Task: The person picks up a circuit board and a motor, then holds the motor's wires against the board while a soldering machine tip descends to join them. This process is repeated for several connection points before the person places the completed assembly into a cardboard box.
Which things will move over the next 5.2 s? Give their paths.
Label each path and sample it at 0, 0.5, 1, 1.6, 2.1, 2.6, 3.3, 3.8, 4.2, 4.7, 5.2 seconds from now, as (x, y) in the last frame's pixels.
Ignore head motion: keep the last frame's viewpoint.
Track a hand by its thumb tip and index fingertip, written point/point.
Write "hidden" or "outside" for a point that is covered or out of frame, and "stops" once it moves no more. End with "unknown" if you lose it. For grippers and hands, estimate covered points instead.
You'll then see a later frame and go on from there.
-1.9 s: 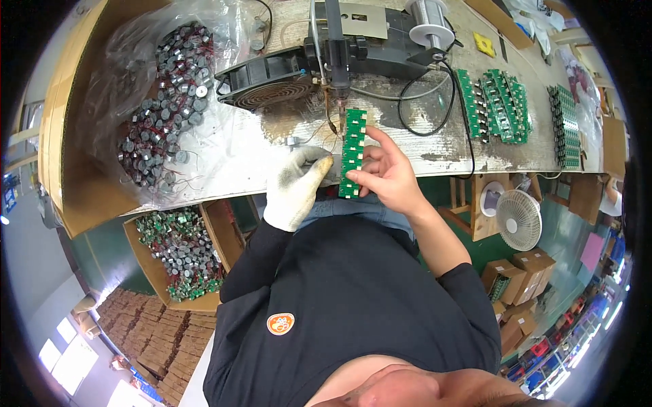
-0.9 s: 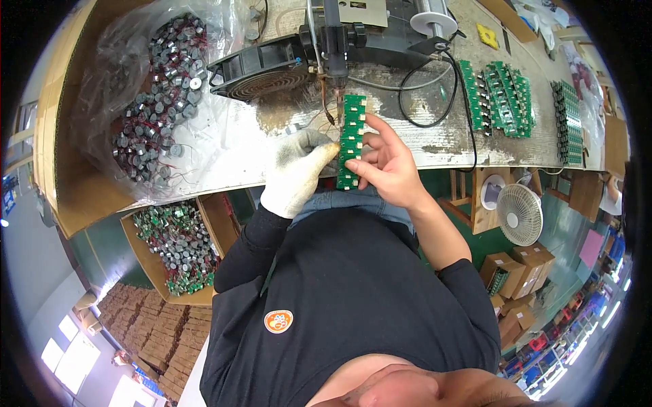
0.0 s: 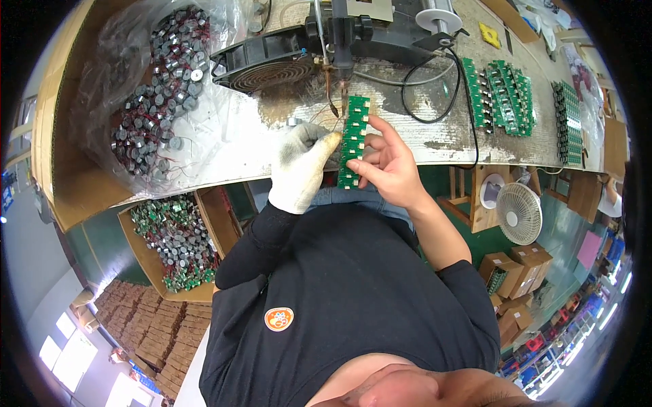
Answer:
green circuit board strip: (354, 142) (356, 141) (358, 138) (365, 125) (368, 125) (359, 127) stops
small round motor with wires: hidden hidden hidden (165, 170) (215, 154) (283, 137) hidden hidden hidden hidden (286, 131)
left hand: (332, 137)/(330, 141) (334, 136)/(334, 139) (311, 157)/(296, 139) (185, 182)/(180, 166) (208, 162)/(205, 155) (318, 150)/(320, 147) (329, 133)/(332, 137) (328, 132)/(333, 137) (331, 136)/(334, 141) stops
right hand: (354, 165)/(363, 117) (356, 164)/(365, 116) (358, 159)/(370, 113) (361, 147)/(377, 102) (363, 156)/(381, 105) (357, 161)/(373, 108) stops

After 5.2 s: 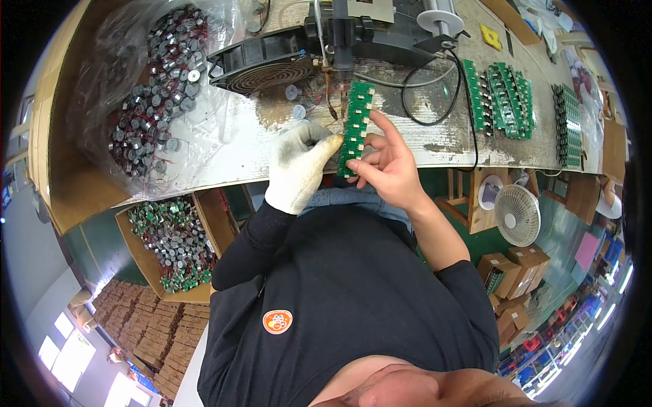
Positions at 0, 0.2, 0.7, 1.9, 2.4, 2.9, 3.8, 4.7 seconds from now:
green circuit board strip: (356, 129) (357, 132) (354, 127) (364, 121) (361, 122) (362, 118) (361, 111) (358, 117)
small round motor with wires: hidden hidden hidden (199, 148) (236, 143) (281, 139) (287, 122) (289, 121)
left hand: (335, 139)/(334, 145) (336, 140)/(336, 146) (303, 143)/(302, 138) (174, 146)/(172, 138) (264, 143)/(266, 136) (323, 148)/(322, 146) (333, 139)/(334, 142) (332, 138)/(334, 140)
right hand: (355, 165)/(369, 111) (354, 167)/(368, 114) (353, 162)/(367, 110) (362, 150)/(377, 104) (358, 153)/(373, 106) stops

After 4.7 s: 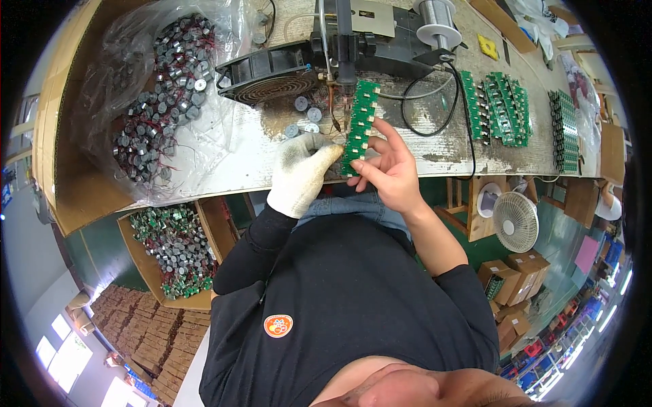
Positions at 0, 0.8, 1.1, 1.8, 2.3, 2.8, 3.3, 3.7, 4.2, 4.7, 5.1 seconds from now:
green circuit board strip: (360, 128) (358, 128) (367, 125) (362, 124) (363, 124) (360, 125) (359, 124) (363, 120) stops
small round motor with wires: hidden hidden hidden (206, 134) (230, 149) (253, 138) (287, 146) (291, 143) (294, 129) stops
left hand: (334, 148)/(336, 150) (324, 164)/(316, 145) (204, 141)/(193, 138) (199, 135)/(192, 135) (224, 141)/(219, 127) (278, 159)/(286, 137) (318, 160)/(317, 157) (335, 159)/(335, 159) (335, 152)/(336, 154) stops
right hand: (359, 165)/(370, 119) (357, 163)/(369, 119) (365, 157)/(376, 117) (362, 155)/(372, 115) (362, 156)/(373, 116) (359, 158)/(369, 116) (359, 159)/(370, 115) (359, 156)/(372, 111) stops

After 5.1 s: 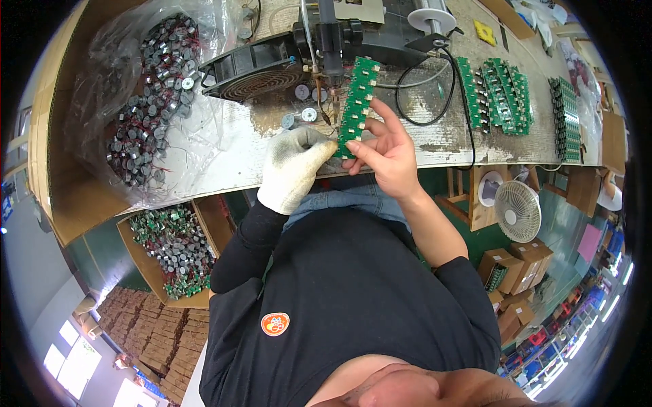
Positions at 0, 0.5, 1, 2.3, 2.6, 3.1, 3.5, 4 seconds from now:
small round motor with wires: (288, 121) (288, 121) (288, 120) (274, 127) stops
small round motor with wires: hidden hidden hidden (138, 134) (184, 145) (284, 133) (278, 145) hidden
left hand: (330, 145)/(331, 150) (327, 140)/(331, 145) (329, 140)/(332, 146) (143, 134)/(140, 133) (169, 138)/(168, 131) (285, 150)/(286, 145) (320, 145)/(325, 147) (320, 137)/(328, 140)
right hand: (353, 145)/(366, 98) (353, 145)/(366, 97) (353, 145)/(365, 99) (360, 134)/(374, 94) (360, 139)/(375, 98) (354, 149)/(366, 105) (355, 147)/(366, 102) (358, 139)/(368, 97)

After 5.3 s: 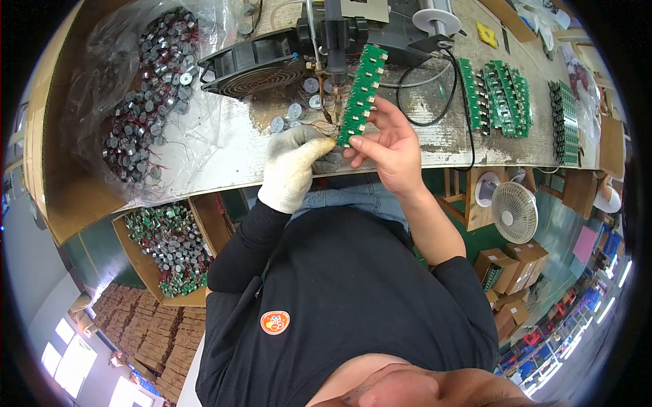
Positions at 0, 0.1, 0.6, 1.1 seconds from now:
green circuit board strip: (363, 95) (362, 95) (361, 95) (374, 118)
small round motor with wires: (277, 124) (278, 125) (278, 125) (307, 132)
left hand: (326, 139)/(332, 143) (326, 139)/(332, 143) (325, 139)/(331, 142) (333, 174)/(327, 165)

